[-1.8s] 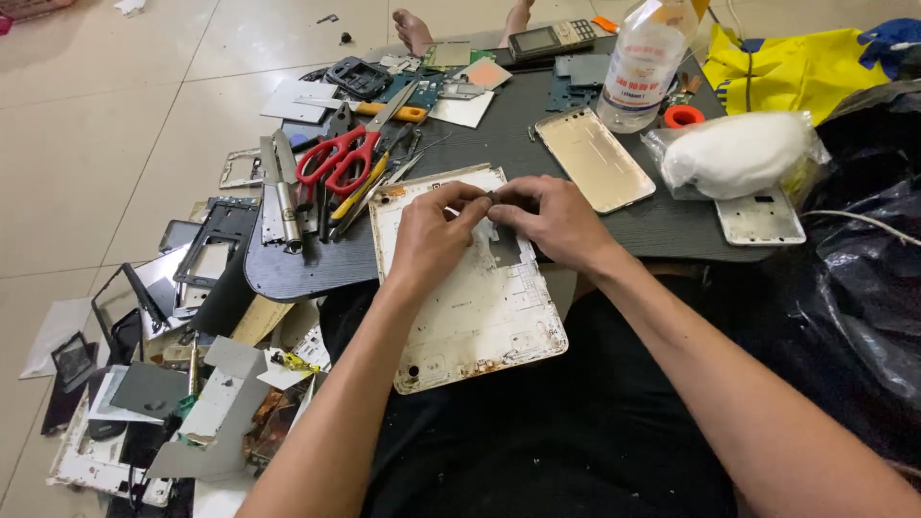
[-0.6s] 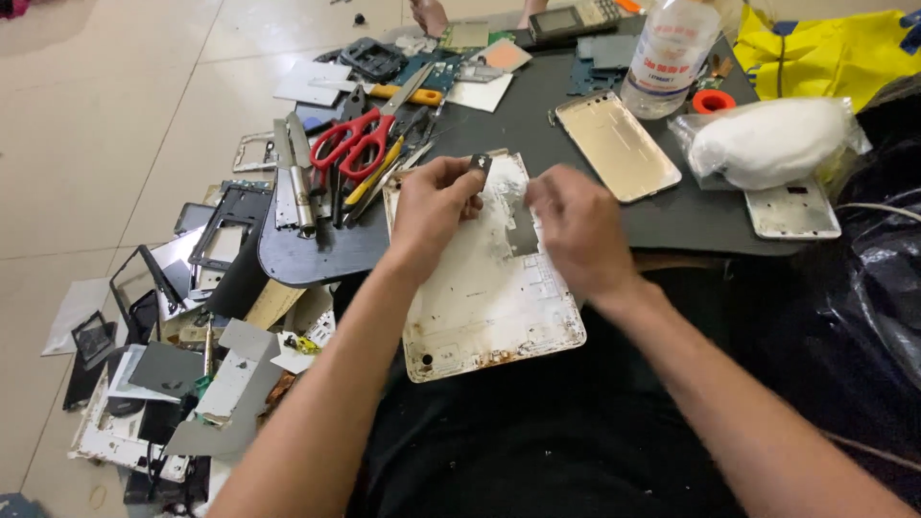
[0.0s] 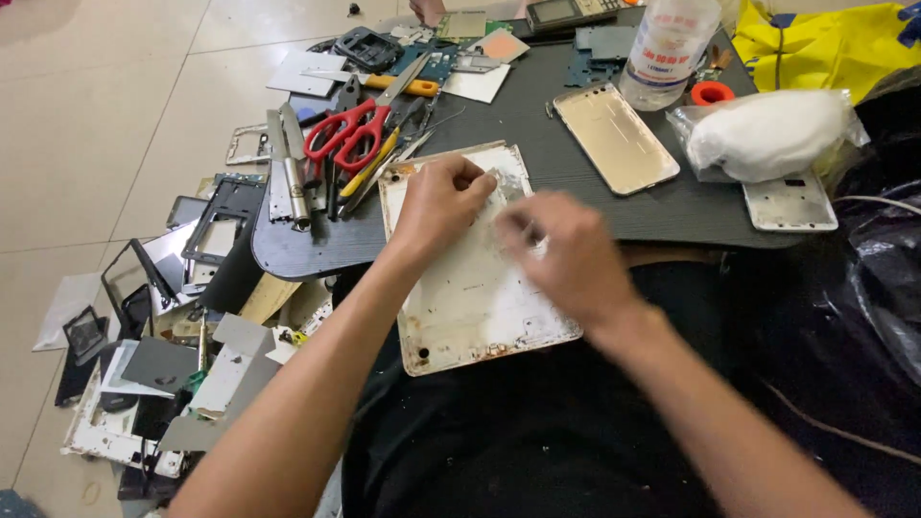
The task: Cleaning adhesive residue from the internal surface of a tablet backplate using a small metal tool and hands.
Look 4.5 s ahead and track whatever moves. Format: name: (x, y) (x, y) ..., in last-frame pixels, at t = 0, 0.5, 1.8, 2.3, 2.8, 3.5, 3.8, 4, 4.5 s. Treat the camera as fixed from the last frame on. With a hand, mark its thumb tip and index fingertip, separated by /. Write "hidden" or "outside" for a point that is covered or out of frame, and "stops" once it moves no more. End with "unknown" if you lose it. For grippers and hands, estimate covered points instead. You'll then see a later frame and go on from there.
small metal scraper blade: (492, 176) (503, 184) (509, 186) (507, 183) (505, 183) (498, 182) (503, 186) (500, 183) (504, 194)
left hand: (490, 179)/(485, 183) (493, 188)/(493, 190) (502, 190)/(498, 197) (498, 187)/(498, 195) (498, 185)/(496, 193) (492, 185)/(487, 195) (498, 193)/(493, 202) (497, 192)/(490, 199) (493, 200)/(491, 203)
right hand: (494, 227)/(501, 221) (533, 184)/(532, 175) stops

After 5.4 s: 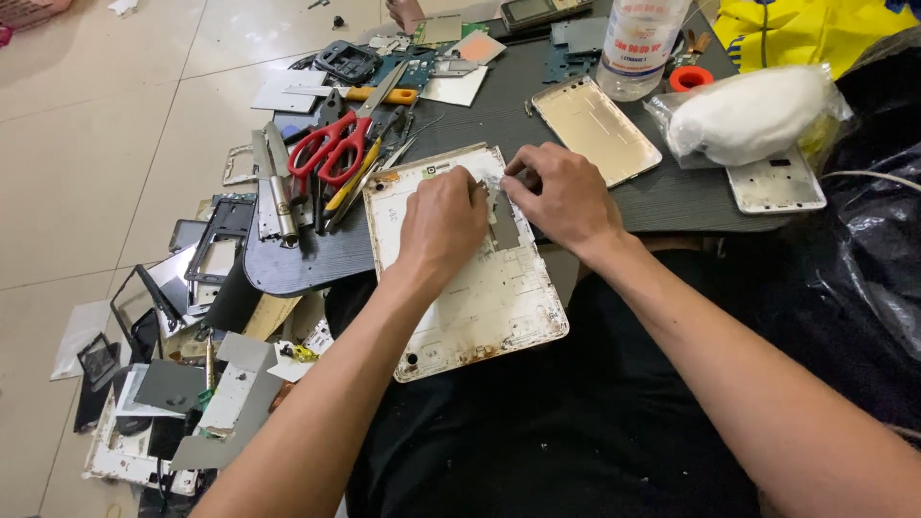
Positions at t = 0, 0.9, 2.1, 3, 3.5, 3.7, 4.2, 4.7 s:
left hand: (475, 192)/(471, 200) (478, 194)/(476, 200) (478, 187)/(478, 196) (470, 185)/(473, 195) (469, 184)/(467, 195) (467, 188)/(468, 197) (487, 183)/(484, 186) (489, 187)/(491, 180)

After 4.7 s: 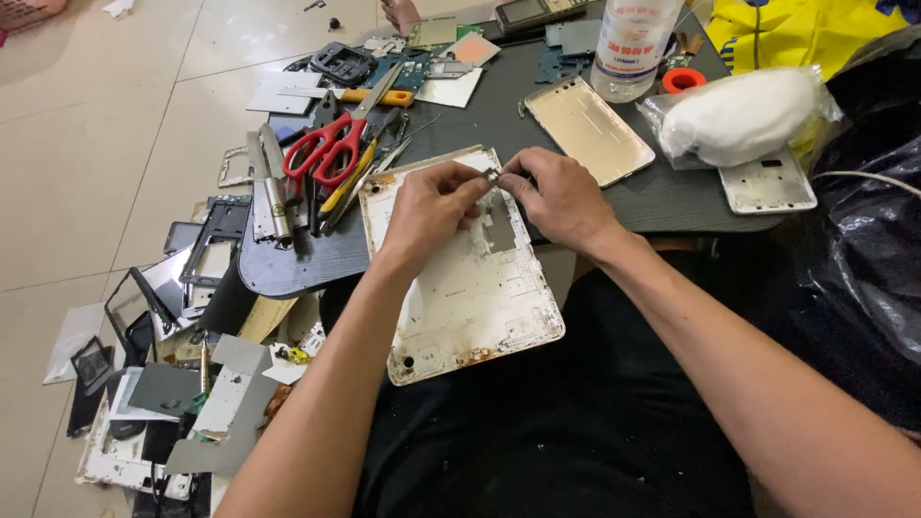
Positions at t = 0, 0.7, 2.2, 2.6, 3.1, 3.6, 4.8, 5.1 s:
small metal scraper blade: (489, 176) (493, 172) (470, 178) (476, 179) stops
left hand: (484, 188)/(485, 182) (485, 188)/(486, 178) (468, 187)/(465, 187) (471, 186)/(470, 188) (469, 188)/(465, 192) stops

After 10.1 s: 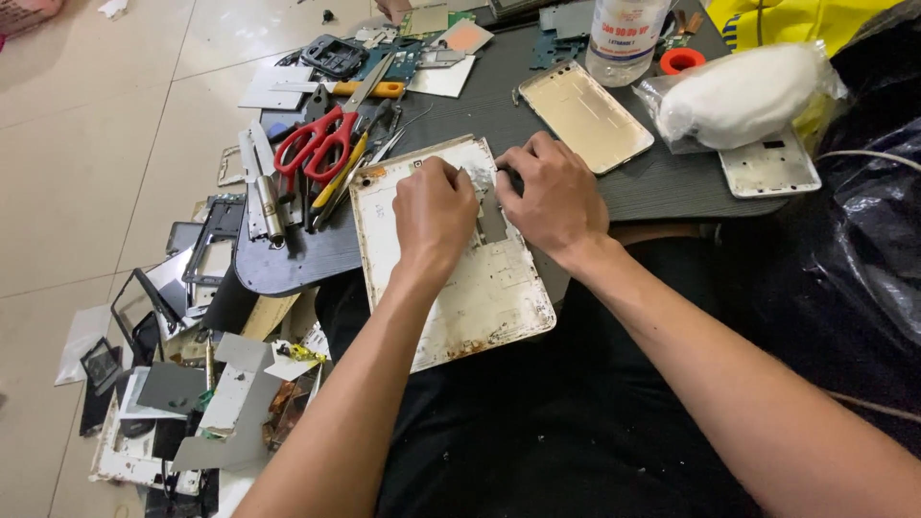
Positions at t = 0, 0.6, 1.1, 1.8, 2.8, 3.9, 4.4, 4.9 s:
white tablet backplate: (452, 256) (452, 256) (454, 256) (463, 257) (485, 264) stops
left hand: (458, 179)/(458, 184) (454, 180)/(457, 186) (457, 179)/(455, 198) (459, 168)/(461, 165) (459, 166)/(464, 168) stops

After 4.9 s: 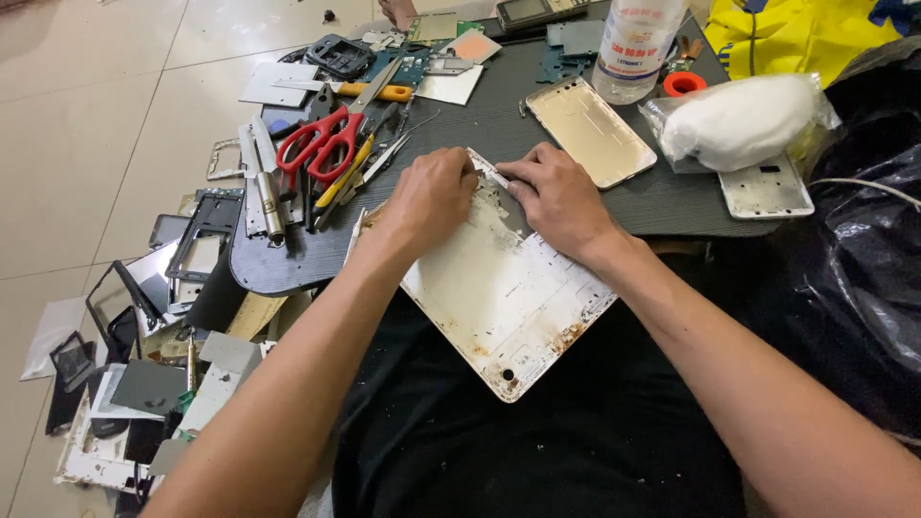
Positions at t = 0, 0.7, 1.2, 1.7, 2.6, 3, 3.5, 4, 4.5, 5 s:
left hand: (469, 178)/(469, 181) (469, 179)/(469, 180) (467, 181)/(470, 182) (465, 178)/(467, 180) (461, 180)/(463, 179) (459, 185)/(459, 187) (457, 180)/(456, 187) (453, 186)/(453, 189) (461, 186)/(454, 189) (452, 186)/(450, 198)

